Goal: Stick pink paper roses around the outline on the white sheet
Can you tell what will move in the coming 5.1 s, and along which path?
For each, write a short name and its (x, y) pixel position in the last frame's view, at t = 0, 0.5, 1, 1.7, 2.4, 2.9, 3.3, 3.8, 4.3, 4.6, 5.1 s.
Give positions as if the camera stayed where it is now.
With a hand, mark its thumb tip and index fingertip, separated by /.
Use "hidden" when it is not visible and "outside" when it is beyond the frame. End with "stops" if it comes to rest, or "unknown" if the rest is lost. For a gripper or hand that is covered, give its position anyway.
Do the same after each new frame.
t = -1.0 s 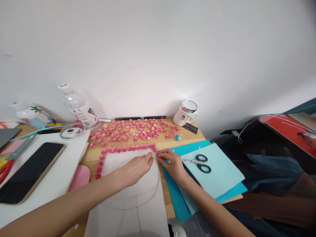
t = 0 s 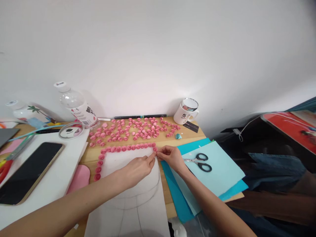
pink paper rose: hidden hidden hidden (165, 126) (159, 127) (159, 157) stops
left hand: (135, 169)/(154, 162) (135, 169)/(152, 162) (135, 168)/(148, 167) (133, 167)/(141, 172) (134, 169)/(142, 171) (136, 168)/(147, 168) (140, 167)/(156, 161) (141, 165)/(153, 162) (143, 164)/(154, 162) (141, 164)/(155, 160) (136, 169)/(149, 168)
right hand: (156, 153)/(158, 155) (155, 153)/(158, 154) (156, 153)/(158, 154) (165, 130)/(162, 130) (160, 130)/(160, 129) (162, 159)/(161, 159) (161, 157)/(159, 154) (159, 156)/(160, 157) (161, 148)/(163, 152) (161, 133)/(159, 134) (156, 132)/(156, 132)

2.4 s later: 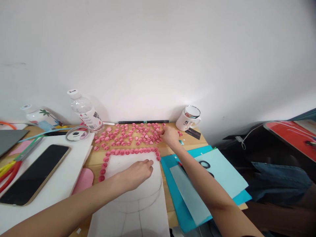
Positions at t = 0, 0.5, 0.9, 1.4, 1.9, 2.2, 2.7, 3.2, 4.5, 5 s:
pink paper rose: (162, 133) (162, 163) stops
pink paper rose: hidden hidden hidden hidden hidden hidden (158, 136) (159, 135) (161, 168) (161, 168)
left hand: (137, 174)/(145, 177) (139, 173)/(150, 174) (143, 172)/(159, 167) (144, 170)/(156, 168) (146, 169)/(157, 168) (145, 169)/(158, 166) (139, 174)/(152, 173) (140, 174)/(153, 172) (144, 174)/(156, 173) (144, 173)/(156, 172)
right hand: (163, 135)/(162, 135) (164, 165)/(164, 165) (164, 163)/(162, 160) (161, 162)/(163, 163) (164, 154)/(165, 158) (164, 138)/(162, 140) (159, 137)/(159, 137) (161, 136)/(161, 138) (165, 168)/(162, 169) (165, 167)/(162, 170)

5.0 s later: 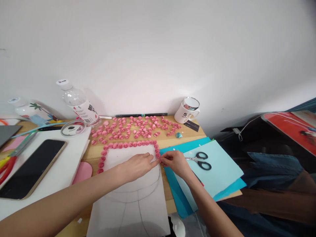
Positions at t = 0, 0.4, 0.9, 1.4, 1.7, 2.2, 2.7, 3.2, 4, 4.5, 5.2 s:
pink paper rose: hidden hidden (153, 126) (163, 145) (161, 165) stops
left hand: (142, 165)/(155, 164) (140, 166)/(145, 169) (141, 167)/(144, 169) (142, 165)/(147, 168) (141, 166)/(154, 167) (144, 167)/(158, 166) (144, 165)/(158, 164) (147, 166)/(156, 165) (142, 166)/(160, 165) (142, 168)/(154, 166) (143, 168)/(152, 167)
right hand: (163, 159)/(160, 162) (161, 129)/(160, 131) (154, 127)/(154, 131) (167, 145)/(163, 147) (166, 165)/(162, 167) (164, 164)/(161, 164) (163, 165)/(163, 167) (162, 164)/(163, 167) (172, 144)/(173, 147) (159, 118)/(157, 119) (154, 120)/(152, 119)

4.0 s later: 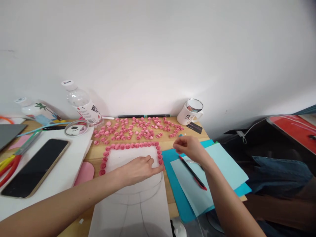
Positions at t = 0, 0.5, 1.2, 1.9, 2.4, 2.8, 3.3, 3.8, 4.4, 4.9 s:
pink paper rose: hidden (160, 118) (156, 119) (164, 174) stops
pink paper rose: hidden hidden hidden hidden hidden hidden hidden hidden (155, 129) (163, 143)
left hand: (145, 168)/(162, 166) (144, 169)/(156, 168) (145, 169)/(154, 168) (146, 171)/(151, 173) (148, 174)/(160, 173) (149, 174)/(160, 173) (150, 174)/(159, 173) (149, 172)/(159, 172) (149, 173)/(155, 173) (146, 173)/(156, 175)
right hand: (175, 146)/(176, 149) (161, 119)/(160, 120) (157, 121)/(155, 120) (168, 175)/(168, 171) (167, 173)/(166, 169) (167, 173)/(169, 176) (167, 172)/(167, 174) (159, 131)/(158, 133) (155, 129)/(154, 129) (164, 142)/(165, 147)

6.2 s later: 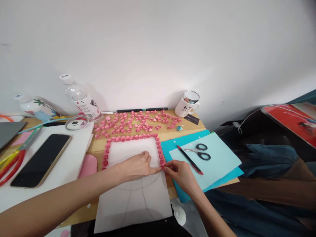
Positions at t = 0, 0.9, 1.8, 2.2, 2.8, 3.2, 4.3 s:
pink paper rose: hidden hidden (140, 114) (141, 114) (167, 174) (163, 174) (163, 173)
left hand: (148, 166)/(160, 167) (144, 166)/(157, 164) (137, 171)/(148, 167) (139, 170)/(149, 167) (143, 168)/(149, 169) (145, 172)/(162, 174) (150, 175)/(163, 172)
right hand: (165, 168)/(164, 169) (166, 160)/(169, 168) (141, 115)/(139, 116) (142, 114)/(141, 115) (168, 172)/(169, 176) (168, 172)/(169, 177) (166, 172)/(165, 178)

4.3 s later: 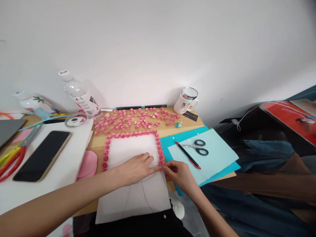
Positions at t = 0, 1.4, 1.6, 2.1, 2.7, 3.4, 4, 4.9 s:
pink paper rose: hidden hidden hidden (136, 124) (164, 165) (159, 169) stops
left hand: (149, 170)/(161, 167) (130, 155)/(139, 155) (129, 151)/(132, 152) (130, 158)/(133, 159) (144, 166)/(148, 170) (147, 172)/(156, 170) (148, 174)/(154, 173) (150, 177)/(156, 172)
right hand: (164, 167)/(164, 172) (154, 122)/(152, 124) (150, 121)/(147, 123) (140, 127)/(137, 126) (167, 167)/(163, 165) (163, 175)/(157, 172) (163, 174)/(156, 171) (165, 175)/(159, 174)

